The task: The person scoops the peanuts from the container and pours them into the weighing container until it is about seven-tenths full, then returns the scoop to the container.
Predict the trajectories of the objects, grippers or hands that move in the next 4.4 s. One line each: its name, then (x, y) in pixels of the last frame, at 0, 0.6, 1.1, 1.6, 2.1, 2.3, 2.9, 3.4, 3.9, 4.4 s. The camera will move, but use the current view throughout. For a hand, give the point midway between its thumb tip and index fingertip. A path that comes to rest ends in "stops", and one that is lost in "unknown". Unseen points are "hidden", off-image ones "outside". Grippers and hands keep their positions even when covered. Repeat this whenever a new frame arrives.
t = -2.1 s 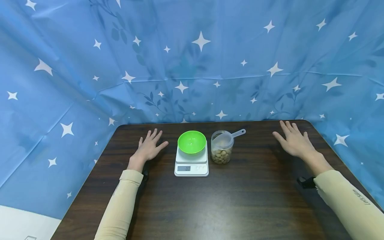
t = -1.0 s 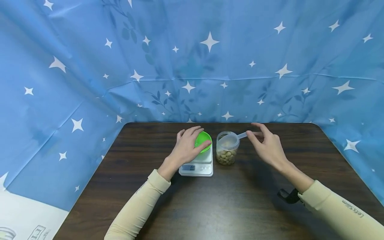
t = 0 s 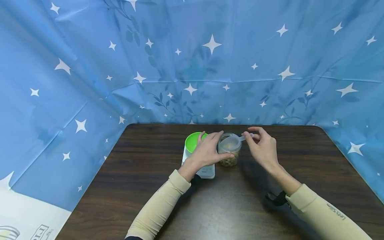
translucent plastic scoop: (232, 142) (233, 143) (233, 142) (234, 137) (235, 134) (234, 137) (231, 141) stops
right hand: (249, 132) (246, 135) (247, 134) (246, 127) (241, 126) (238, 130) (232, 132) (234, 128) (233, 124) (232, 123)

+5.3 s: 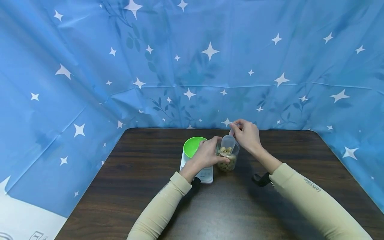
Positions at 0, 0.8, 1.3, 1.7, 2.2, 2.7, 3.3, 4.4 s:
translucent plastic scoop: (228, 142) (228, 142) (229, 142) (230, 141) (230, 143) (231, 140) (234, 138) (236, 132)
right hand: (234, 124) (235, 125) (236, 125) (237, 125) (239, 127) (243, 123) (250, 123) (255, 118)

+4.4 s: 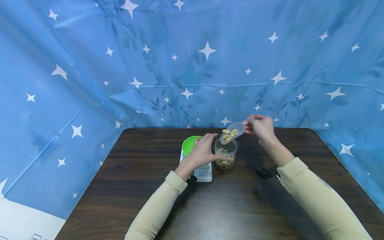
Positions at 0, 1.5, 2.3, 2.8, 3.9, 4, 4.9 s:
translucent plastic scoop: (234, 131) (212, 129) (228, 129) (228, 135) (223, 143) stops
left hand: (225, 146) (198, 149) (203, 144) (219, 144) (229, 147) (228, 147) unknown
right hand: (253, 117) (226, 112) (242, 110) (236, 119) (228, 134) (228, 132) (229, 126)

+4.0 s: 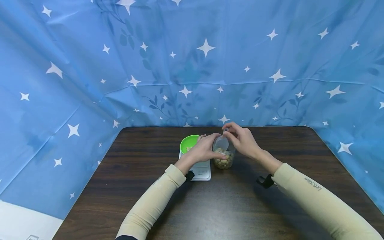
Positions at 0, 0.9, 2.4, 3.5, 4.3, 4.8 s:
translucent plastic scoop: (222, 142) (223, 142) (231, 135) (229, 128) (211, 129) (207, 129)
right hand: (227, 131) (228, 125) (247, 119) (247, 114) (228, 114) (221, 114)

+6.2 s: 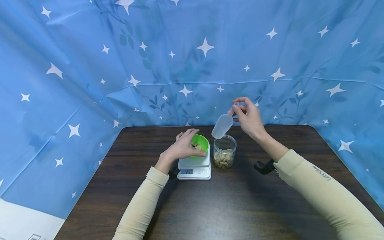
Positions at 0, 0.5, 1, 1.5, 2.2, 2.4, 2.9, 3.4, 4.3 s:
translucent plastic scoop: (224, 124) (226, 132) (226, 136) (225, 142) (224, 144) (224, 142) (225, 139) (227, 137) (231, 133)
left hand: (206, 142) (219, 143) (227, 146) stops
right hand: (236, 104) (233, 113) (226, 122) (223, 131) (224, 129) (225, 126) (232, 121) (238, 119) (247, 116)

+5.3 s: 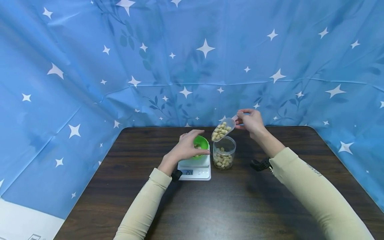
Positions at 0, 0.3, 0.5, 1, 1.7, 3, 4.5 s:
translucent plastic scoop: (225, 127) (219, 128) (216, 129) (209, 132) (208, 127) (225, 125) (224, 142)
left hand: (210, 141) (203, 143) (199, 144) (194, 147) (195, 147) (202, 145) (226, 146)
right hand: (242, 111) (236, 112) (233, 113) (226, 116) (223, 110) (240, 106) (226, 131)

